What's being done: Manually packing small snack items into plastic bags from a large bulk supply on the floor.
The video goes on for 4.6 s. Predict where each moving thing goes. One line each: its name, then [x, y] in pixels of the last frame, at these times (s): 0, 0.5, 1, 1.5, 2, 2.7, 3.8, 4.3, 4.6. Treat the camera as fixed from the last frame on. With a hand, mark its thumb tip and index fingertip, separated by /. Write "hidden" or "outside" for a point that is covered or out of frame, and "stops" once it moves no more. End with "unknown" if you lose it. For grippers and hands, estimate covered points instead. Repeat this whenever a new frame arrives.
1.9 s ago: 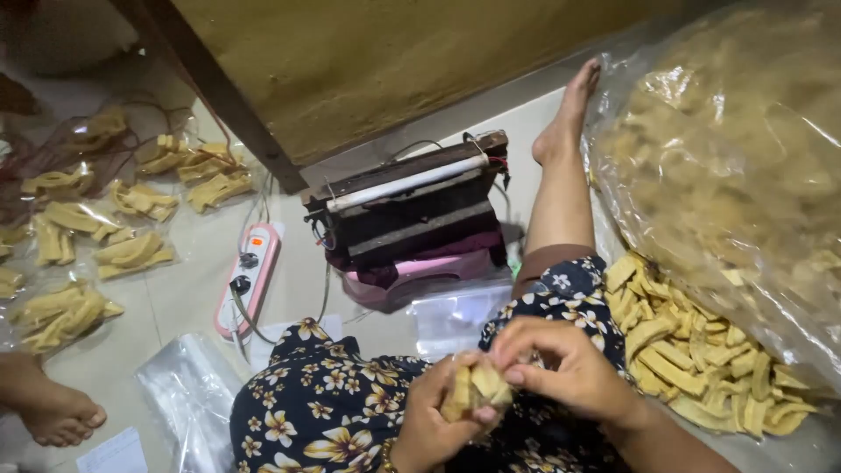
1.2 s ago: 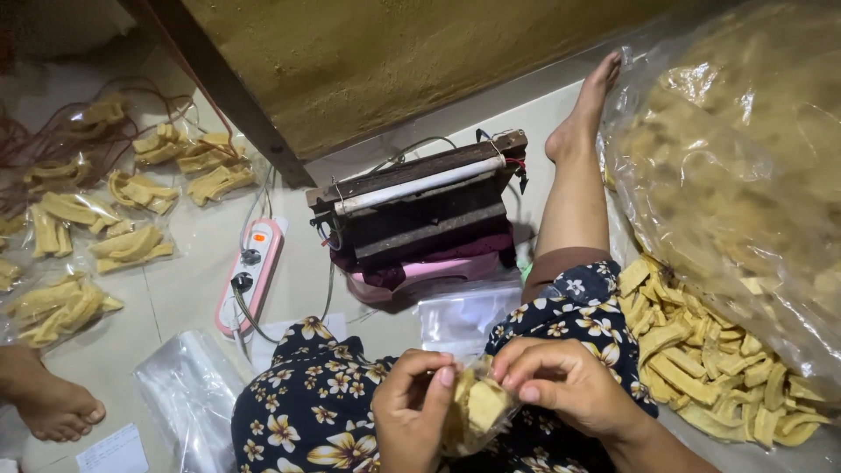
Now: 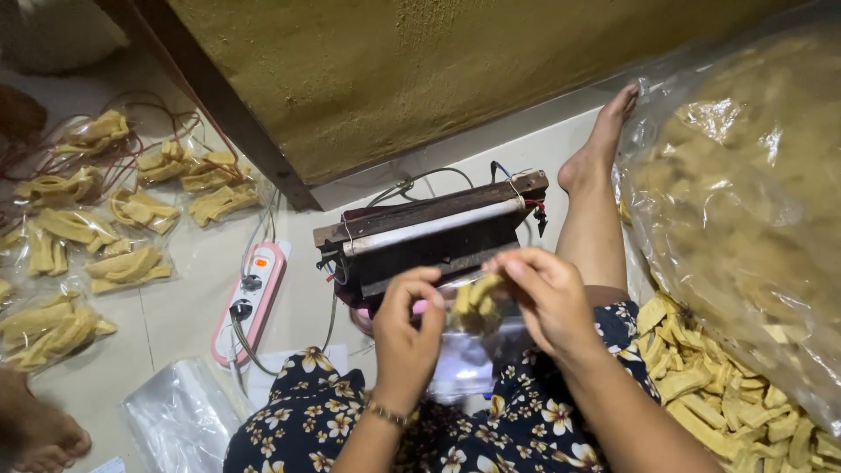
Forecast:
small clear plastic snack bag: [480, 305] [452, 293] [456, 314] outside outside hidden hidden hidden hidden
small clear plastic snack bag: hidden hidden hidden hidden hidden hidden [460, 346] [471, 359] outside
handful of yellow snack strips: hidden hidden hidden hidden hidden hidden [697, 387] [685, 368] [658, 368]
left hand: [439, 298]/[440, 296] [400, 247]/[404, 250] [404, 273]/[409, 273] [360, 422]/[365, 413] [266, 424]/[272, 398] [452, 383]/[433, 344] [410, 352]/[407, 351] [448, 368]/[440, 348] outside
right hand: [512, 265]/[498, 262] [477, 231]/[476, 232] [488, 248]/[481, 247] [507, 381]/[498, 367] outside/[394, 419] [677, 359]/[699, 322] [709, 396]/[711, 381] [688, 374]/[697, 345] [674, 384]/[667, 348]

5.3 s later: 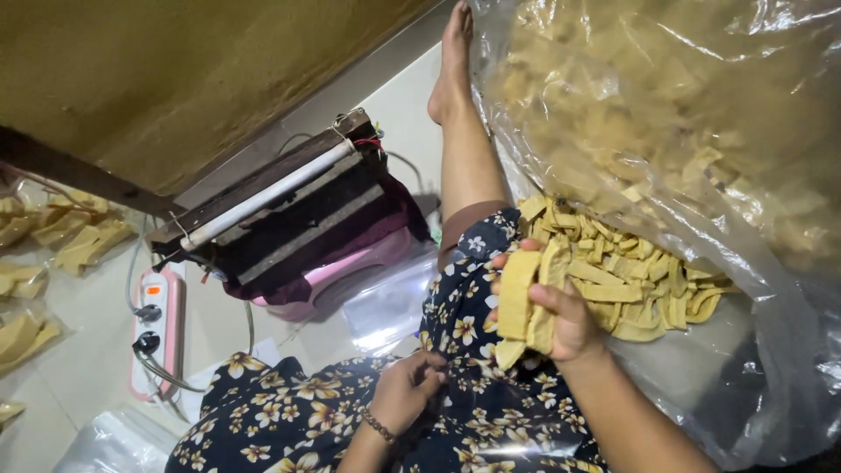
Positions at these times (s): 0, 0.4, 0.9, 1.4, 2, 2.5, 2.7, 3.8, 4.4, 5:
small clear plastic snack bag: [480, 414] [428, 407] [417, 397] [421, 386] [420, 392] [411, 405] [444, 397] [448, 396] [438, 403] [433, 373]
handful of yellow snack strips: [530, 300] [509, 314] [480, 329] [435, 362] [430, 374] [403, 379] [433, 371] [449, 390] [446, 418] [434, 383]
left hand: [437, 376]/[442, 365] [432, 391]/[421, 354] [403, 395]/[397, 381] [405, 386]/[400, 325] [418, 395]/[424, 345] [394, 390]/[332, 298] [427, 430]/[430, 366] [421, 376]/[436, 384] [445, 416]/[452, 394] [427, 391]/[438, 359]
right hand: [533, 296]/[526, 243] [514, 309]/[501, 250] [487, 323]/[471, 251] [417, 395]/[417, 348] [409, 400]/[377, 358] [432, 357]/[427, 316] [452, 330]/[445, 267] [469, 409]/[444, 337] [566, 234]/[559, 211] [577, 251]/[565, 230]

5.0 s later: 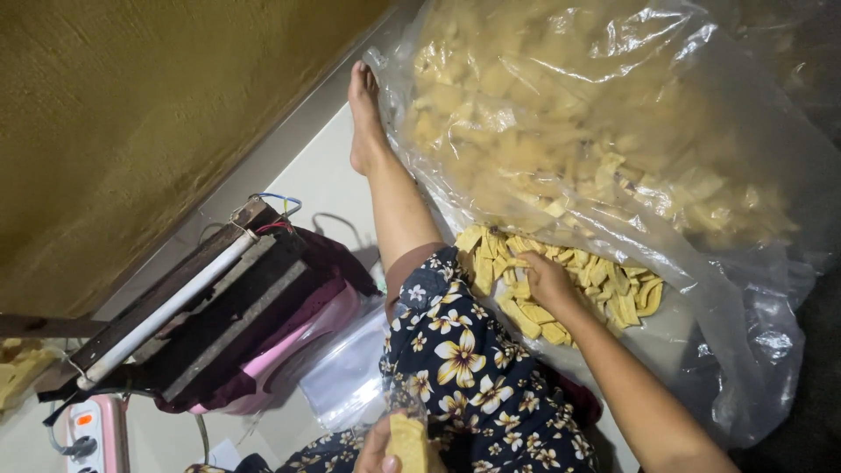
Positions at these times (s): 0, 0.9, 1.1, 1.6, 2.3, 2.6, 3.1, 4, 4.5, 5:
small clear plastic snack bag: [407, 431] [440, 461] outside outside outside outside [259, 363] [264, 357] [272, 467] hidden
small yellow snack piece: [518, 263] [423, 423] [408, 429] [395, 463] hidden hidden hidden hidden hidden hidden
left hand: [401, 457]/[409, 416] [434, 450]/[440, 398] [414, 456]/[422, 399] outside/[414, 445] outside outside [212, 406]/[209, 405] [176, 355]/[180, 348] [238, 465]/[239, 455] [267, 445]/[255, 416]
right hand: [532, 272]/[518, 253] [449, 405]/[433, 408] [443, 451]/[424, 434] [423, 461]/[416, 465] [401, 466]/[395, 469] [398, 432]/[373, 436] [293, 330]/[283, 330] [263, 286]/[260, 287] [270, 413]/[270, 418] [472, 291]/[465, 279]

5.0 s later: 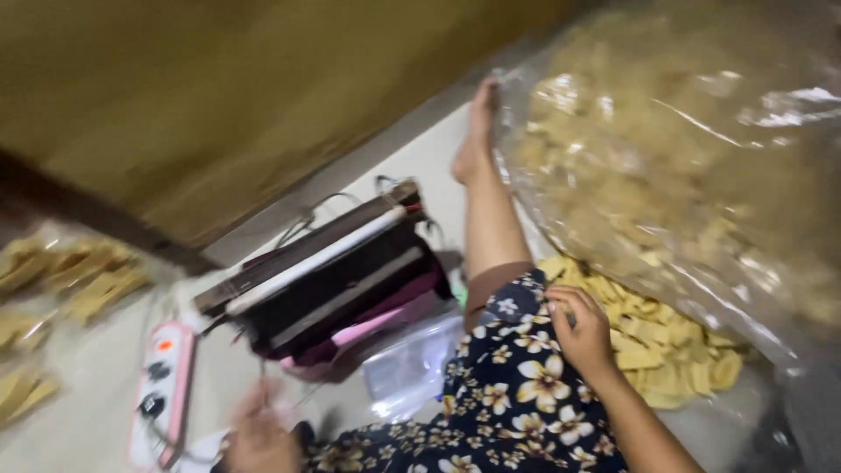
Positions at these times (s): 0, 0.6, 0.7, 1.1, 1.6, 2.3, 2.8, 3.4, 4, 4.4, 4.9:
small clear plastic snack bag: hidden [404, 360] [403, 362] [537, 470] [478, 452] [512, 441] [475, 432] [459, 458] [476, 448] [467, 423] [443, 447]
handful of yellow snack strips: hidden hidden hidden [607, 322] [591, 342] [545, 331] [539, 323] [522, 453] [503, 422] [471, 414] [440, 452]
left hand: [329, 409]/[322, 379] [388, 391]/[369, 362] [389, 401]/[376, 375] [492, 457]/[492, 440] [415, 438]/[419, 412] [486, 449]/[481, 423] [452, 424]/[435, 387] [446, 431]/[454, 419] [450, 452]/[463, 402] [445, 448]/[445, 389] outside/[445, 392]
right hand: [556, 310]/[551, 297] [594, 294]/[613, 281] [597, 299]/[613, 284] [620, 347]/[617, 317] [634, 375]/[605, 338] [590, 386]/[565, 337] [580, 374]/[563, 322] outside/[560, 451] [545, 419]/[502, 399] [476, 444]/[466, 378] [474, 450]/[462, 439]

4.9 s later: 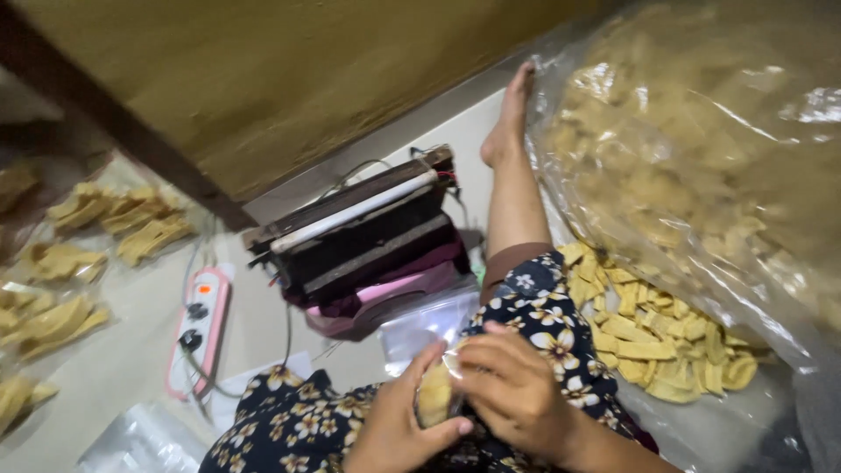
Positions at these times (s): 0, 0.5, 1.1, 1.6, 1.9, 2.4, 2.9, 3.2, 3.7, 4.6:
small clear plastic snack bag: [438, 394] [475, 447] [431, 401] [426, 403] [414, 404] [435, 398] [486, 399] [481, 404] [514, 428] [585, 419]
handful of yellow snack strips: [435, 394] [466, 460] [430, 418] [427, 423] [413, 411] [430, 402] [481, 401] [474, 408] [507, 436] [576, 424]
small yellow snack piece: hidden hidden hidden hidden hidden hidden [506, 361] [483, 374] [525, 412] [611, 395]
left hand: [461, 424]/[444, 347] [467, 459]/[478, 436] [430, 428]/[431, 398] [425, 427]/[422, 414] [411, 420]/[410, 397] [427, 416]/[425, 381] [490, 427]/[485, 368] [474, 409]/[476, 367] [508, 453]/[516, 417] [608, 402]/[587, 359]
right hand: [465, 392]/[455, 380] [529, 348]/[539, 351] [601, 313]/[595, 296] [601, 307]/[591, 288] [611, 308]/[596, 277] [589, 301]/[587, 292] [529, 370]/[518, 355] [527, 355]/[512, 314] [582, 312]/[574, 296] [667, 330]/[648, 314]

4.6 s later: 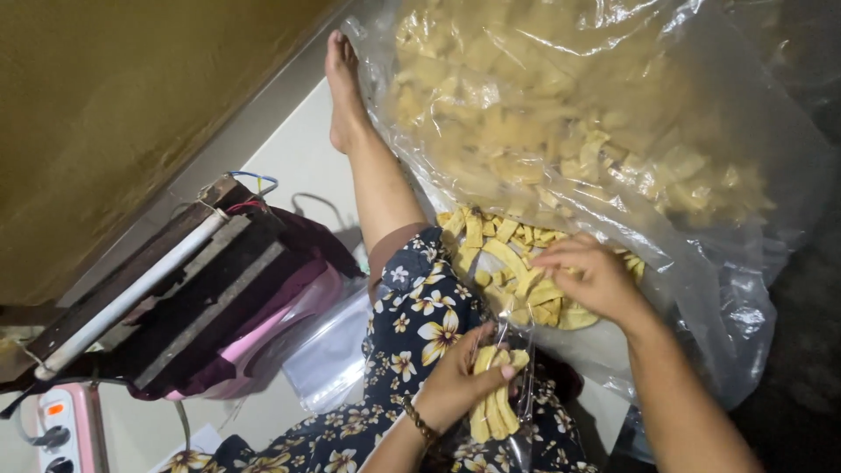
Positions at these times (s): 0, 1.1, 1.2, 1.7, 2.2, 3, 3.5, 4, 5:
small clear plastic snack bag: [499, 392] [450, 404] [443, 412] [409, 411] outside [255, 407] [244, 345] [246, 345] hidden
yellow snack strip: [530, 279] [440, 390] [438, 388] [399, 400] [323, 465] [253, 402] [221, 316] [223, 317] hidden
left hand: [512, 372]/[493, 326] [462, 431]/[445, 363] [454, 423]/[439, 367] [405, 427]/[402, 384] outside [234, 459]/[229, 451] [142, 335]/[148, 333] [146, 337]/[152, 331] unknown
right hand: [557, 270]/[536, 261] [469, 361]/[456, 362] [468, 374]/[456, 372] [440, 385]/[419, 352] outside/[377, 471] [306, 396]/[289, 400] [233, 262]/[237, 261] [237, 261]/[240, 258] [437, 268]/[433, 250]

